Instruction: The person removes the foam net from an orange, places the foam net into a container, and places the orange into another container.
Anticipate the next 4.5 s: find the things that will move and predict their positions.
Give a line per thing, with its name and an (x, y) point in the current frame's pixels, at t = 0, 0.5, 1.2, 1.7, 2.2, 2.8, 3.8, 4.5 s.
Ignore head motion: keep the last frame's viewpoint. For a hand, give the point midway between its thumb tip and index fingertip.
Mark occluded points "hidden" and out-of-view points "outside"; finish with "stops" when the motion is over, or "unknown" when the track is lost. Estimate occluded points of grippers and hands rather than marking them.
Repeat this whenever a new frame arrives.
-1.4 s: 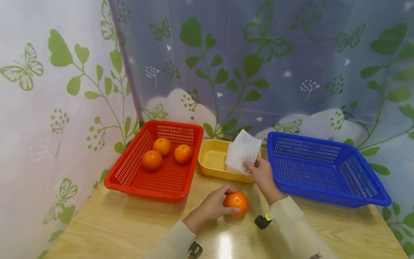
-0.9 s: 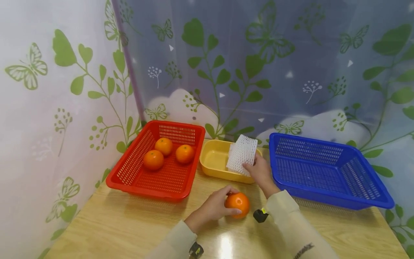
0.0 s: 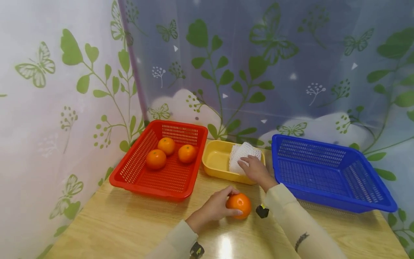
orange: (239, 206) (239, 206) (235, 209) (234, 215) (230, 217) (211, 221) (176, 162) (178, 147)
left hand: (239, 199) (240, 196) (235, 205) (238, 209) (237, 212) (219, 216) (186, 161) (186, 146)
right hand: (238, 158) (238, 159) (238, 158) (239, 158) (225, 155) (202, 159) (193, 165) (193, 165)

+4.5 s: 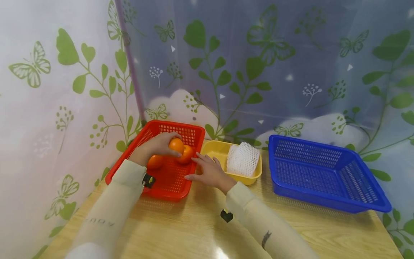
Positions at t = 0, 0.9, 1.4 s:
orange: (175, 147) (174, 166) (176, 167)

